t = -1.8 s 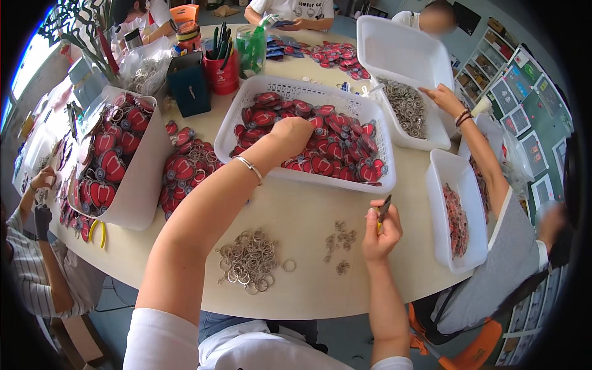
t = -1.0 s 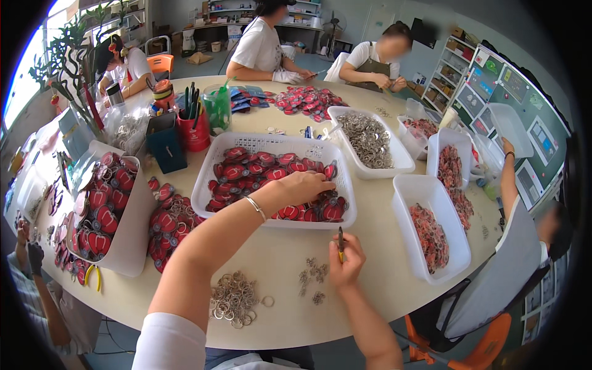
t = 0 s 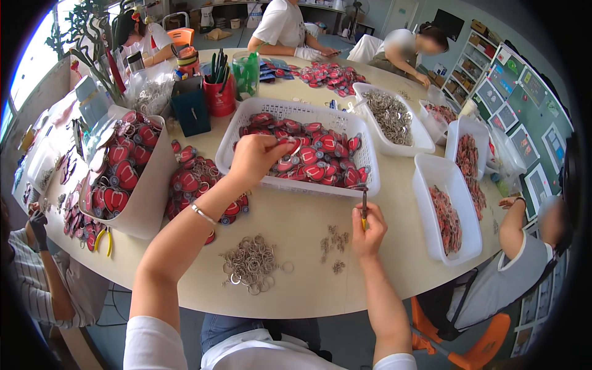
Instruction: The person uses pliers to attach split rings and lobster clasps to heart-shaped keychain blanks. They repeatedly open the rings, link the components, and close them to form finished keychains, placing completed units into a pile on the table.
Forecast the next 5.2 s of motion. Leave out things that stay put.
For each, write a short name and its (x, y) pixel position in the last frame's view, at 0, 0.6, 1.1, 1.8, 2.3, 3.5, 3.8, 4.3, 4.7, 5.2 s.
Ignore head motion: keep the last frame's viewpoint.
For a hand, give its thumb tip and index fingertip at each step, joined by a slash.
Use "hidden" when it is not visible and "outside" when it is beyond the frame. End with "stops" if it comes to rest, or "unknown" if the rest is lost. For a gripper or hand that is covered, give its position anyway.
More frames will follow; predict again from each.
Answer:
yellow-handled pliers: (364, 211) (346, 218) (344, 219) (341, 218) (332, 222) (288, 227) (288, 228) (281, 232) (285, 225) (293, 256)
red heart keychain blank: (287, 145) (269, 232) (264, 232) (267, 235) (266, 237) (267, 241) (266, 246) (270, 248) (257, 244) (247, 234)
small silver jump ring: hidden hidden hidden hidden hidden (279, 242) (280, 245) (277, 244) (272, 239) (262, 230)
left hand: (292, 150)/(274, 160) (273, 237)/(272, 231) (268, 237)/(265, 230) (270, 241)/(271, 232) (270, 241)/(271, 232) (273, 247)/(273, 238) (275, 253)/(272, 244) (266, 250)/(268, 240) (263, 242)/(262, 235) (256, 237)/(254, 231)
right hand: (357, 211)/(360, 214) (342, 229)/(346, 225) (337, 230)/(343, 226) (332, 229)/(340, 226) (327, 232)/(333, 228) (282, 244)/(288, 238) (283, 247)/(286, 241) (282, 244)/(285, 237) (279, 242)/(283, 234) (297, 274)/(300, 262)

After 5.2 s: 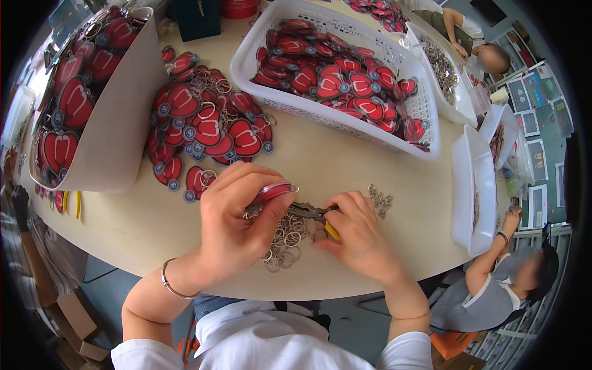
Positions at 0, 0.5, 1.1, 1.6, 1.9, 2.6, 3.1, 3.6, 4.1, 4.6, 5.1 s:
yellow-handled pliers: (319, 216) (353, 201) (361, 198) (361, 207) (366, 235) (355, 260) (351, 263) (351, 264) (357, 266) (369, 206) (395, 181)
red heart keychain blank: (271, 193) (287, 207) (303, 232) (302, 231) (305, 245) (285, 273) (284, 275) (283, 278) (288, 279) (242, 158) hidden
silver split ring with chain: hidden (345, 220) (343, 230) (344, 239) (324, 243) hidden hidden hidden hidden hidden hidden
small silver jump ring: (295, 189) (311, 205) (329, 227) (328, 229) (323, 237) (308, 258) (305, 264) (305, 265) (311, 264) hidden hidden
left hand: (284, 198)/(284, 191) (303, 215)/(303, 208) (319, 238)/(321, 229) (319, 238)/(320, 228) (307, 243)/(312, 229) (293, 257)/(296, 248) (290, 255)/(294, 253) (289, 256)/(294, 255) (294, 261)/(299, 253) (230, 169)/(242, 145) (223, 108)/(224, 64)
right hand: (322, 241)/(329, 226) (341, 224)/(347, 218) (343, 232)/(345, 223) (340, 244)/(344, 233) (340, 264)/(355, 246) (335, 273)/(368, 266) (337, 269)/(367, 268) (340, 269)/(369, 268) (341, 272)/(374, 269) (352, 217)/(373, 220) (378, 188)/(390, 193)

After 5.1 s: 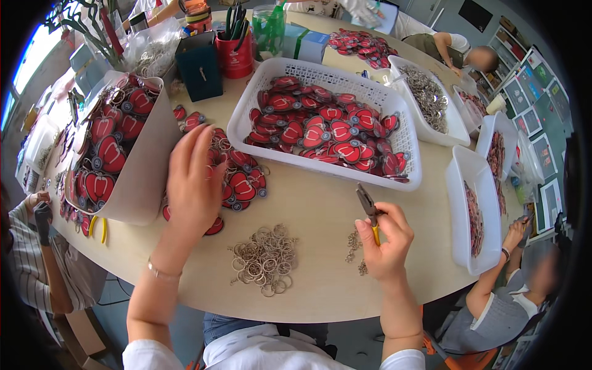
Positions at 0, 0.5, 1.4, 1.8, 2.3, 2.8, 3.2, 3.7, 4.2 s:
yellow-handled pliers: (371, 213) (373, 204) (369, 203) (383, 183) (400, 178) (399, 176) (399, 179) (381, 194) (362, 210)
white perforated basket of red hearts: (325, 125) (325, 125) (325, 125) (332, 118) (340, 122) (337, 122) stops
red heart keychain blank: hidden hidden (211, 133) (244, 112) (275, 205) (249, 170) (237, 194) (264, 205) (271, 222)
left hand: (221, 163)/(217, 130) (310, 145)/(320, 130) (202, 130)/(208, 117) (236, 103)/(241, 93) (261, 202)/(280, 203) (245, 169)/(263, 168) (231, 184)/(244, 183) (256, 203)/(262, 191) (267, 216)/(273, 207)
right hand: (355, 221)/(369, 224) (360, 213)/(372, 217) (358, 209)/(366, 213) (378, 191)/(385, 196) (392, 189)/(397, 193) (391, 188)/(397, 196) (390, 188)/(397, 197) (371, 207)/(377, 206) (357, 223)/(364, 220)

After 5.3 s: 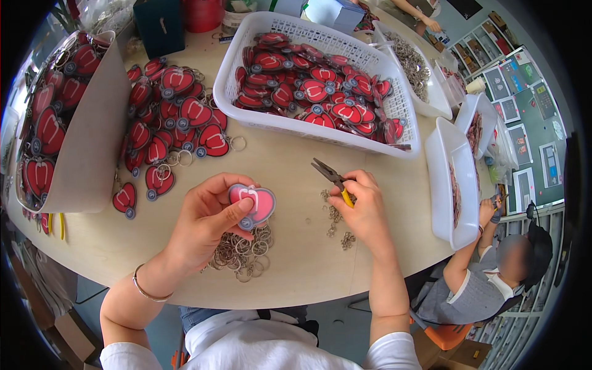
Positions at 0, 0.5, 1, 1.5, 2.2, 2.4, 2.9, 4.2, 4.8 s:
yellow-handled pliers: (338, 182) (311, 208) (317, 191) (288, 183) (285, 191) (313, 163) (271, 199) (293, 166) (300, 170)
red heart keychain blank: (253, 203) (250, 202) (255, 212) (255, 218) (226, 200) (217, 194) (209, 194) (253, 227) (248, 225)
small silver jump ring: hidden hidden (298, 217) (274, 215) (260, 209) (235, 190) (232, 184) (275, 219) (271, 220)
left hand: (249, 199)/(254, 185) (250, 199)/(253, 183) (259, 216)/(260, 201) (258, 224)/(260, 211) (245, 215)/(245, 207) (229, 198)/(223, 191) (225, 194)/(219, 185) (264, 230)/(265, 220) (263, 229)/(261, 219)
right hand: (331, 200)/(339, 193) (312, 222)/(319, 216) (300, 221)/(306, 214) (275, 214)/(280, 212) (264, 211)/(270, 208) (283, 189)/(288, 187) (271, 217)/(277, 208) (273, 209)/(275, 201) (277, 214)/(280, 207)

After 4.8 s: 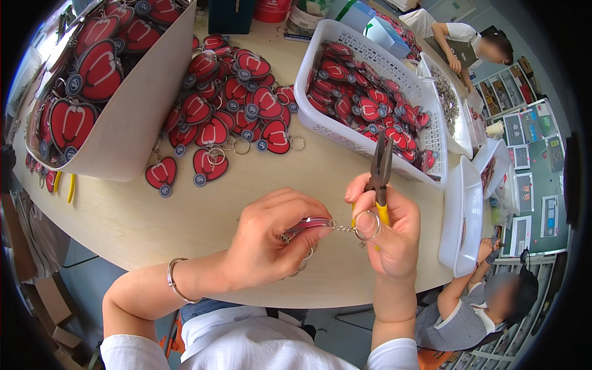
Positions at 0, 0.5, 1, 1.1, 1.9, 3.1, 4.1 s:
yellow-handled pliers: (380, 185) (381, 184) (378, 184) (380, 183) (360, 260) (358, 271) (344, 277)
red heart keychain blank: (308, 226) (310, 228) (310, 230) (309, 229) (308, 253) (307, 251) (304, 255)
small silver jump ring: (333, 225) (334, 227) (336, 228) (335, 227) (327, 254) (324, 256) (315, 267)
left hand: (322, 231)/(325, 223) (323, 234)/(326, 225) (326, 237)/(329, 227) (325, 236)/(328, 225) (297, 250)/(318, 244) (298, 251)/(316, 245) (296, 261)/(313, 255)
right hand: (356, 221)/(352, 215) (356, 224)/(351, 218) (355, 219)/(350, 213) (356, 220)/(352, 215) (339, 274)/(367, 269) (337, 277)/(367, 282) (327, 282)/(353, 285)

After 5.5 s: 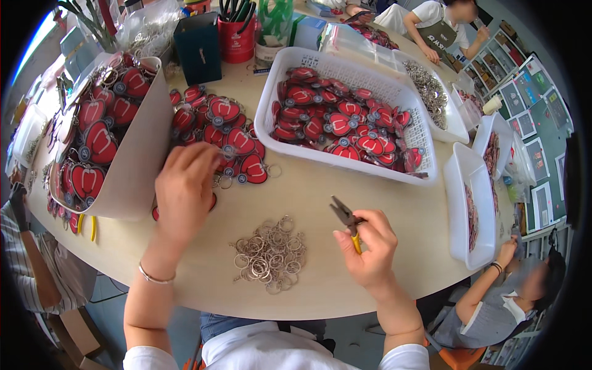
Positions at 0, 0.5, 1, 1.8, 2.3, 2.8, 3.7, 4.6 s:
yellow-handled pliers: (351, 223) (383, 192) (353, 214) (321, 235) (317, 235) (348, 210) (336, 231) (320, 207)
red heart keychain blank: hidden hidden (324, 115) (296, 230) (290, 228) (293, 228) (300, 255) (259, 211)
small silver jump ring: hidden hidden hidden hidden hidden (320, 230) (313, 245) (280, 207)
left hand: (219, 170)/(213, 151) (337, 157)/(347, 138) (330, 124)/(323, 112) (306, 245)/(311, 235) (302, 244)/(304, 235) (303, 237)/(301, 207) (287, 246)/(299, 244) (274, 216)/(270, 207)
right hand: (335, 233)/(352, 236) (369, 202)/(376, 204) (352, 230)/(357, 225) (323, 249)/(333, 243) (316, 249)/(329, 243) (322, 233)/(326, 229) (315, 248)/(325, 244) (309, 227)/(317, 220)

